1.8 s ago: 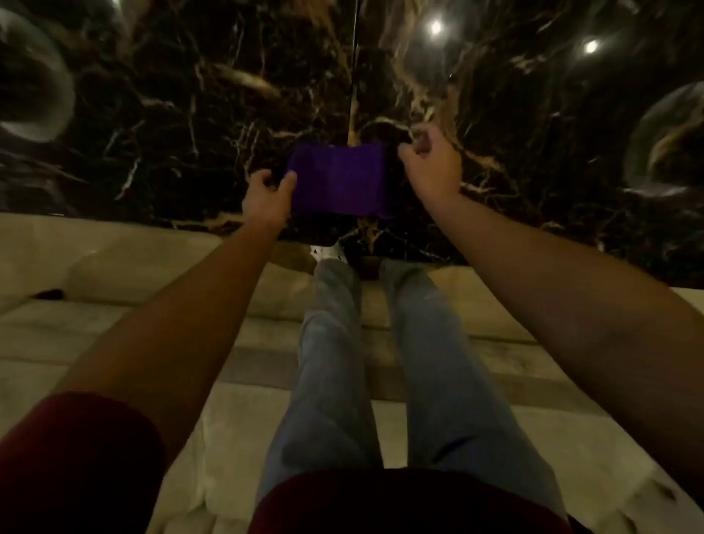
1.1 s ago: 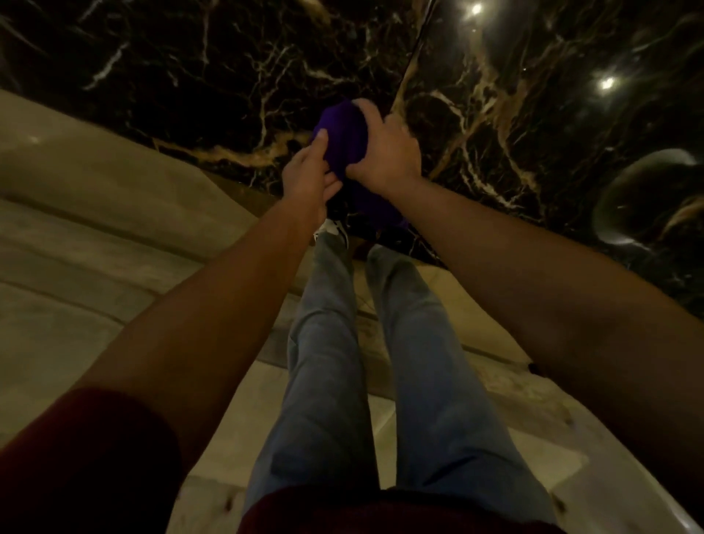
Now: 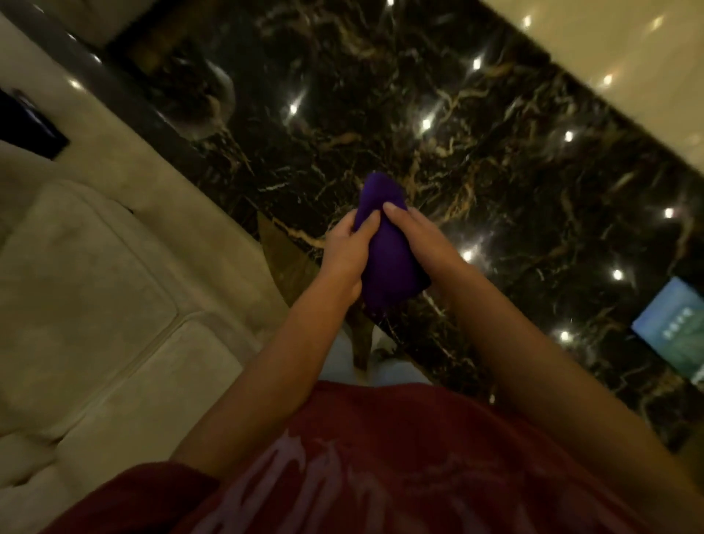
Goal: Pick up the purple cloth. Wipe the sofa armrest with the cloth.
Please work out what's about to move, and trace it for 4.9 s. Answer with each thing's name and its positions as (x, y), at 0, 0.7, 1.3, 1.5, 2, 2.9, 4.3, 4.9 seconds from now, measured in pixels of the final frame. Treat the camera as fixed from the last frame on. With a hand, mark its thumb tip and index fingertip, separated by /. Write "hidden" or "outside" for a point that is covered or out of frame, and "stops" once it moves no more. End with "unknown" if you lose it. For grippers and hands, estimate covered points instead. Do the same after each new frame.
purple cloth: (387, 244) (244, 298) (7, 330) outside outside outside outside outside
left hand: (379, 212)/(383, 204) (204, 276)/(185, 245) outside outside outside outside outside outside
right hand: (382, 203)/(377, 210) (223, 308)/(232, 286) outside outside outside outside outside outside

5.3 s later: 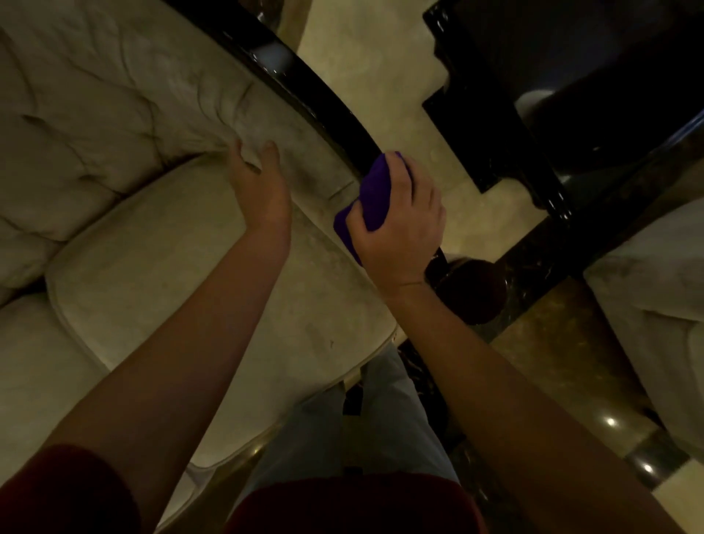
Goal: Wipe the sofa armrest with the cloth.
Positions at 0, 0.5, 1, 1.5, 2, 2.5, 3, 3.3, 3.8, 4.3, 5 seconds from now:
purple cloth: (372, 201) (335, 156) (282, 99) (251, 68) (176, 10) outside outside outside outside outside outside
left hand: (269, 143)/(240, 142) (263, 156)/(242, 132) (236, 94)/(183, 94) (239, 110)/(183, 99) (239, 110)/(186, 102) (231, 102)/(181, 93) outside outside outside (97, 10)/outside (42, 21)/outside
right hand: (357, 199)/(396, 156) (319, 151)/(352, 98) (263, 85)/(295, 38) (235, 63)/(259, 7) outside outside outside outside outside outside outside

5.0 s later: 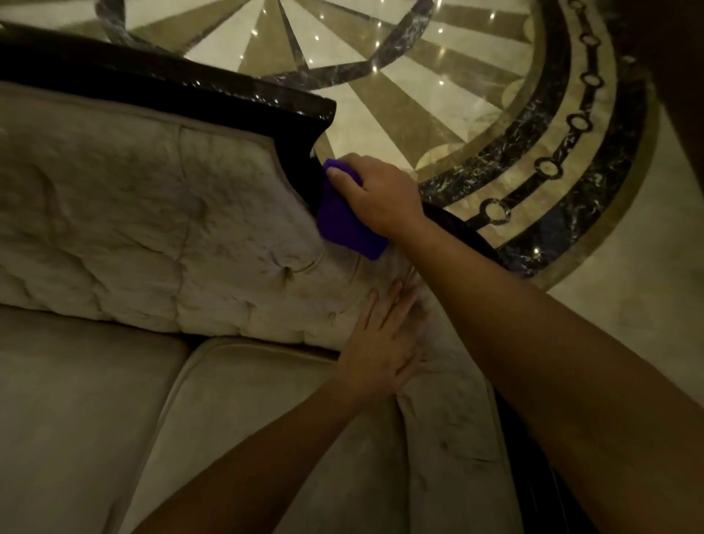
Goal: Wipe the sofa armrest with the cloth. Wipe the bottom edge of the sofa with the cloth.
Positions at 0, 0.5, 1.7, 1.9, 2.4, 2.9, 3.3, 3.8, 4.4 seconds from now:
purple cloth: (344, 214) (345, 219) (337, 210) (368, 221) (481, 302) (529, 521) outside hidden hidden
left hand: (422, 347)/(426, 306) (312, 223)/(321, 150) (282, 134)/(273, 78) (284, 157)/(267, 83) (301, 279)/(280, 218) outside/(355, 460) outside outside unknown
right hand: (335, 168)/(338, 170) (340, 173)/(354, 171) (343, 161)/(354, 180) (362, 198)/(385, 189) (456, 309)/(516, 278) outside/(558, 482) outside unknown

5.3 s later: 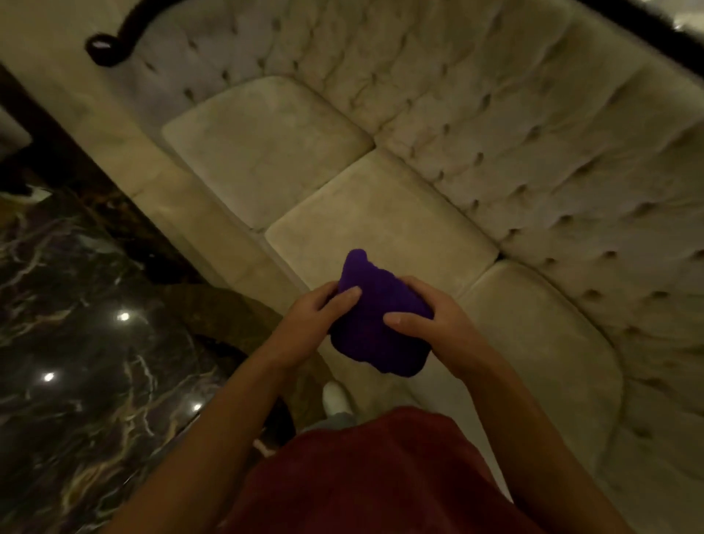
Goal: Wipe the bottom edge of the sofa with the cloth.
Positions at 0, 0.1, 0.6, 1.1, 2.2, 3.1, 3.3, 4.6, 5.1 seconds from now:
purple cloth: (377, 316) (349, 297) (227, 170) (120, 55) outside (105, 46) (120, 39) outside outside
left hand: (361, 288)/(368, 283) (321, 275)/(327, 262) (208, 158)/(204, 147) (118, 48)/(117, 46) outside (85, 45)/(109, 40) (87, 48)/(112, 41) (112, 43)/(138, 46) (140, 5)/(155, 15)
right hand: (382, 314)/(380, 283) (353, 289)/(351, 257) (238, 153)/(251, 155) (115, 74)/(107, 14) outside (93, 46)/(115, 47) (109, 38)/(129, 41) outside outside

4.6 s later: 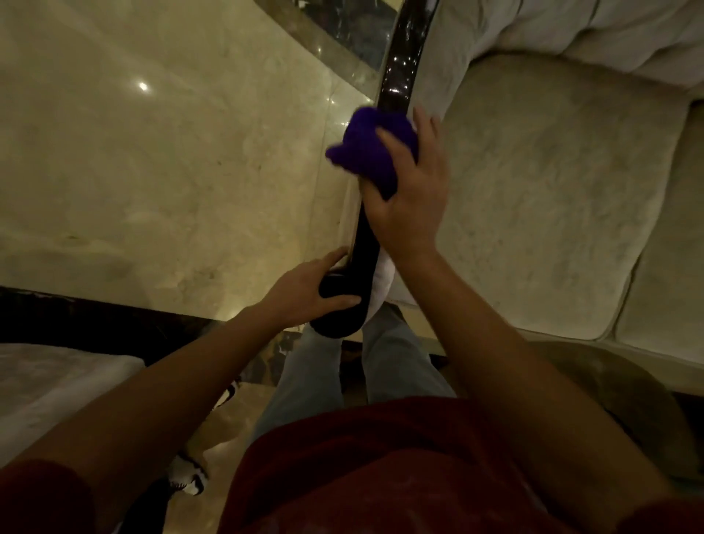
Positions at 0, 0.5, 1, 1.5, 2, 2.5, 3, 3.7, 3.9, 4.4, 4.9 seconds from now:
purple cloth: (374, 148) (379, 89) (404, 20) outside outside outside outside outside outside outside outside
left hand: (361, 297)/(349, 244) (376, 200)/(362, 174) (384, 206)/(370, 175) (375, 218)/(369, 180) (414, 66)/(405, 21) outside outside outside outside outside outside
right hand: (360, 173)/(388, 131) (371, 121)/(397, 80) (388, 51)/(430, 16) outside outside outside outside outside outside outside outside

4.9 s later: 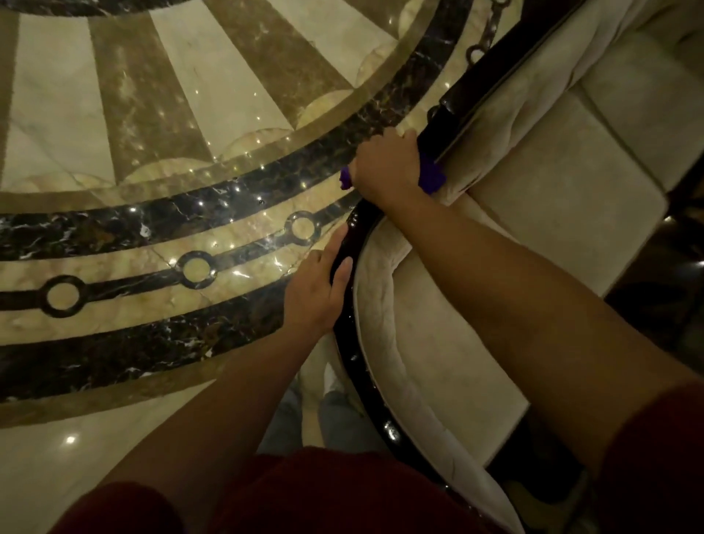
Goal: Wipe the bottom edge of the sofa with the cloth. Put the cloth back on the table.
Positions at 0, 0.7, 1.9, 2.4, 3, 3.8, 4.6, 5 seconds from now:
purple cloth: (409, 176) (344, 251) outside outside outside outside outside outside
left hand: (346, 256)/(338, 223) (331, 342)/(324, 321) outside outside outside outside outside outside
right hand: (361, 151)/(372, 157) (336, 240)/(335, 231) outside outside outside outside outside outside

